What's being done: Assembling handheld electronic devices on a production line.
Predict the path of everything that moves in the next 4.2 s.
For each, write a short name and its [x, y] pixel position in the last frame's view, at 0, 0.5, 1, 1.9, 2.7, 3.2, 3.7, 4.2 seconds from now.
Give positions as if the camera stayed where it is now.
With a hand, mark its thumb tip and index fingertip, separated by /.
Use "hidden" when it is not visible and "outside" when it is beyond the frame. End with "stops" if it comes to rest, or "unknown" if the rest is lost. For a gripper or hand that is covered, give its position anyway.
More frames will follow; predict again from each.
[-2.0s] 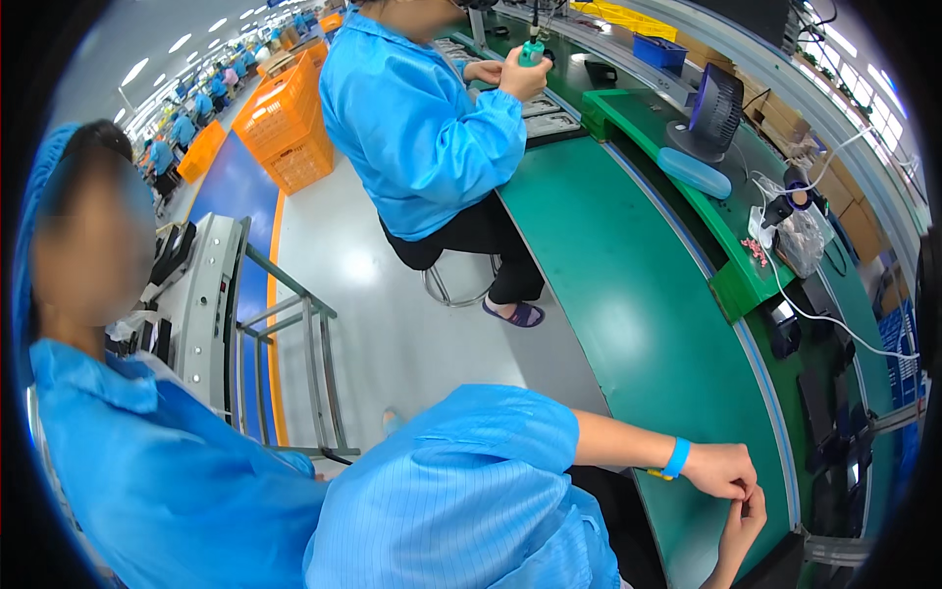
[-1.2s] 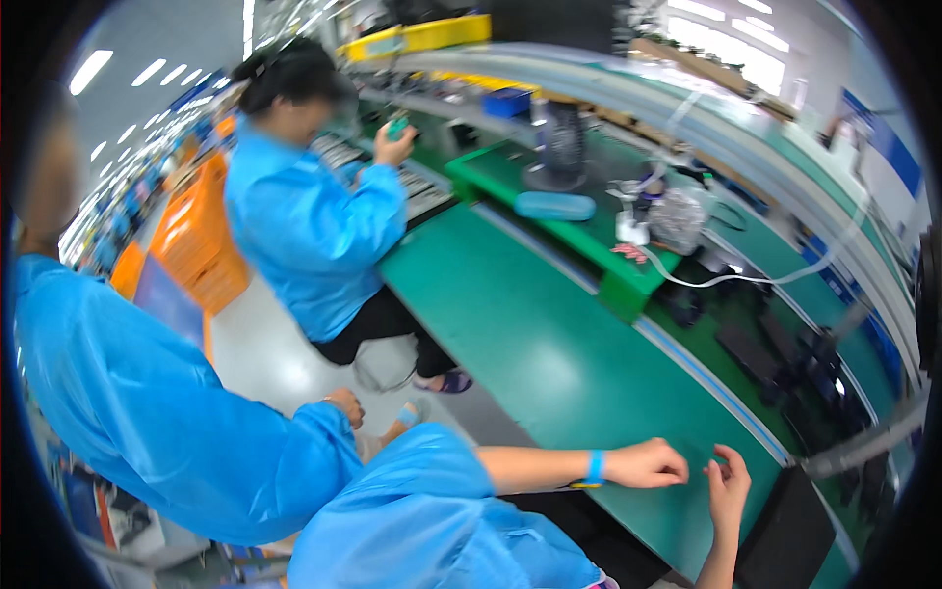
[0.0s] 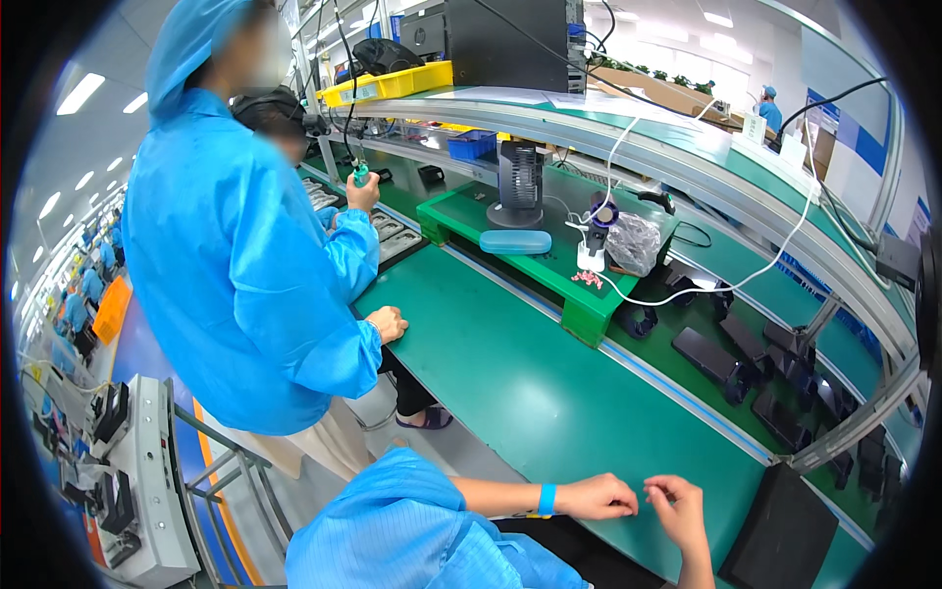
right hand: [652, 490]/[648, 484] [630, 516]/[633, 497] [632, 516]/[636, 493] [630, 518]/[634, 491] [631, 517]/[635, 491] [629, 514]/[634, 490] [639, 503]/[640, 489] [634, 505]/[635, 491]

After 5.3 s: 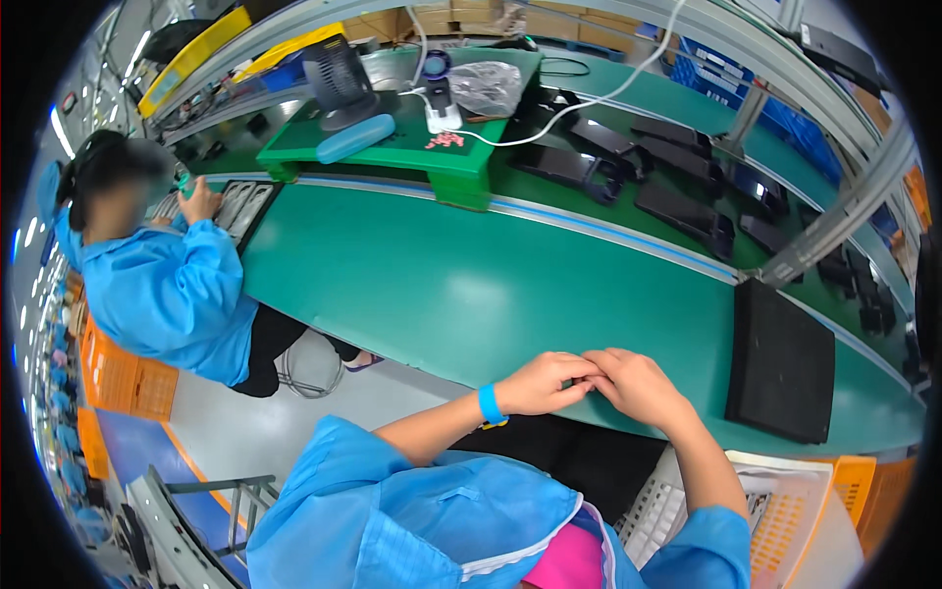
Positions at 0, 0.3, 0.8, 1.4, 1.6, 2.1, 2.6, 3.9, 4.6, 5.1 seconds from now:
left hand: [590, 390]/[602, 380] [586, 393]/[597, 382] [586, 390]/[595, 380] [596, 389]/[604, 378] [596, 389]/[605, 378] [589, 383]/[601, 374] [567, 377]/[580, 366] [592, 385]/[607, 376] [631, 387]/[634, 382] [644, 386]/[640, 389]
right hand: [595, 379]/[590, 360] [591, 382]/[585, 363] [591, 381]/[583, 360] [598, 378]/[592, 360] [601, 381]/[593, 365] [592, 370]/[587, 340] unknown

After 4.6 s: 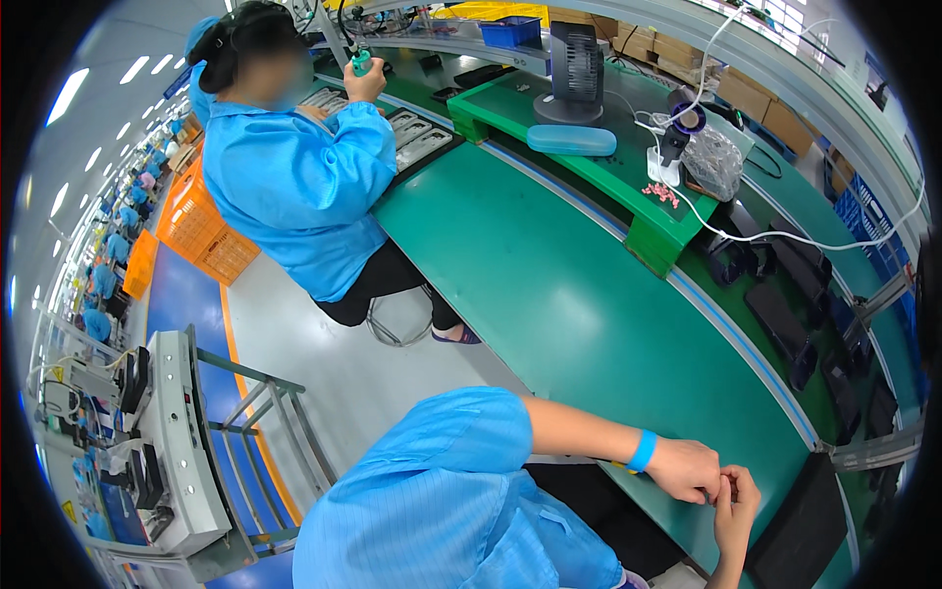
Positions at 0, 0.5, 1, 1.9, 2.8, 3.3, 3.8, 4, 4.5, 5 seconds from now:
left hand: [698, 501]/[701, 498] [705, 504]/[700, 505] [722, 496]/[721, 494] [722, 492]/[722, 497] [728, 480]/[729, 490] [675, 495]/[698, 490] [543, 472]/[554, 462] [555, 498]/[567, 490] [559, 513]/[581, 503] [722, 493]/[725, 493]
right hand: [722, 478]/[719, 478] [722, 483]/[722, 470] [725, 482]/[734, 468] [725, 482]/[732, 471] [729, 473]/[735, 461] [719, 474]/[721, 467] [705, 473]/[706, 470] [709, 474]/[709, 472] [712, 479]/[712, 477] [722, 484]/[734, 463]

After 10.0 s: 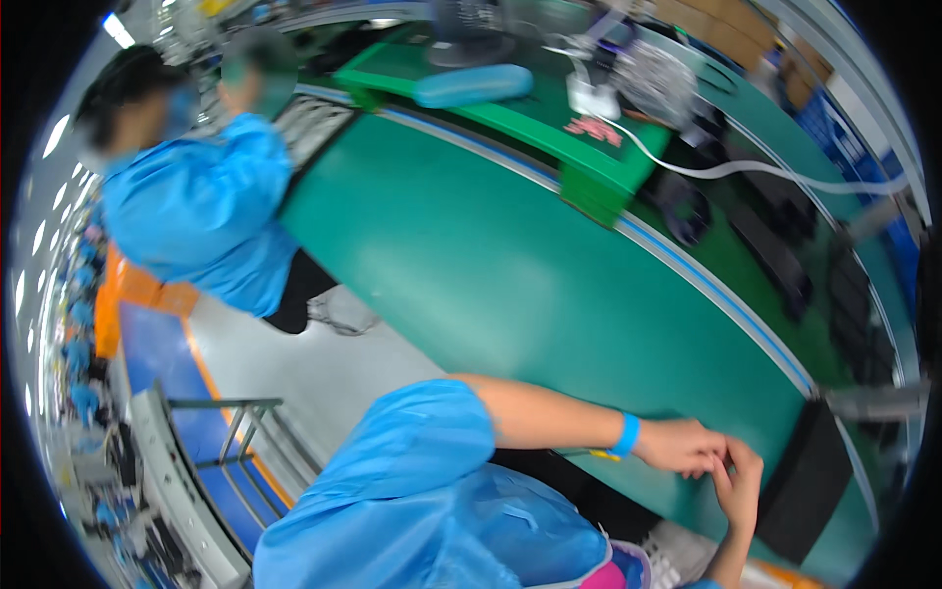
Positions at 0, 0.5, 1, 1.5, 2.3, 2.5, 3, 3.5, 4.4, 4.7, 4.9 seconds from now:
left hand: [708, 466]/[713, 465] [714, 465]/[714, 474] [711, 466]/[713, 472] [708, 470]/[710, 476] [710, 469]/[712, 477] [709, 467]/[711, 476] [706, 461]/[711, 470] [672, 450]/[691, 437] [650, 419]/[664, 413] [716, 375]/[729, 367] [715, 359]/[724, 341]
right hand: [712, 459]/[718, 443] [710, 463]/[715, 450] [711, 462]/[718, 450] [713, 461]/[717, 448] [713, 464]/[718, 449] [712, 462]/[718, 448] [709, 458]/[715, 441] [703, 452]/[707, 441] [668, 340]/[665, 332] [727, 343]/[725, 338] [723, 348]/[722, 342]

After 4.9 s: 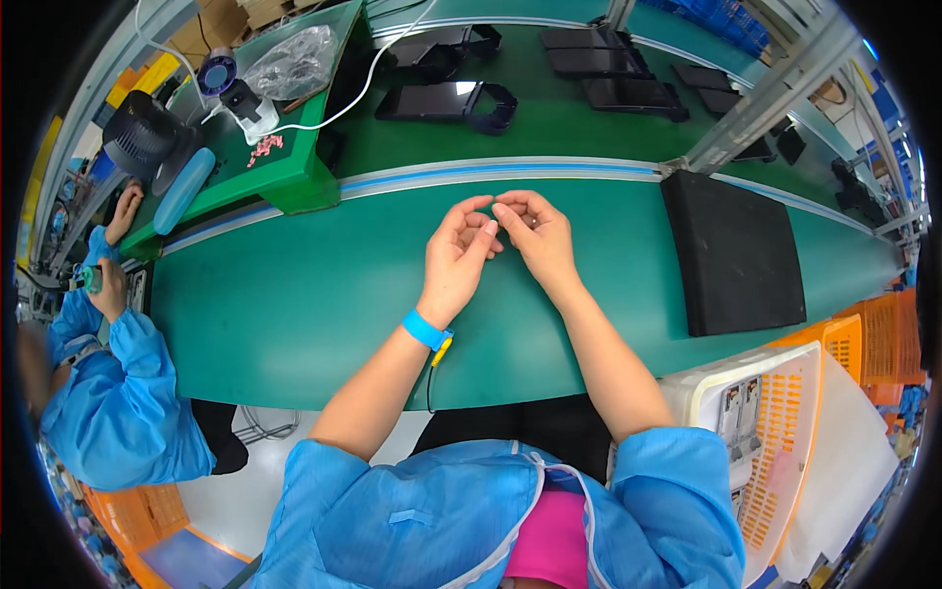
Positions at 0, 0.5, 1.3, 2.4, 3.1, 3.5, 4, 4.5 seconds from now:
black foam tray with silver device housings: [138, 289] [138, 289] [138, 289] [138, 289] [138, 289] [138, 289] [143, 294] [121, 320]
left hand: [493, 224]/[493, 201] [502, 221]/[508, 217] [495, 208]/[510, 221] [505, 213]/[520, 216] [468, 212]/[478, 205] [176, 325]/[157, 327] [168, 340]/[165, 349] [136, 369]/[127, 370]
right hand: [497, 208]/[497, 203] [504, 221]/[504, 213] [506, 213]/[502, 218] [516, 215]/[510, 217] [509, 206]/[502, 213] [504, 208]/[497, 213] [524, 217]/[519, 223] [501, 211]/[498, 218]

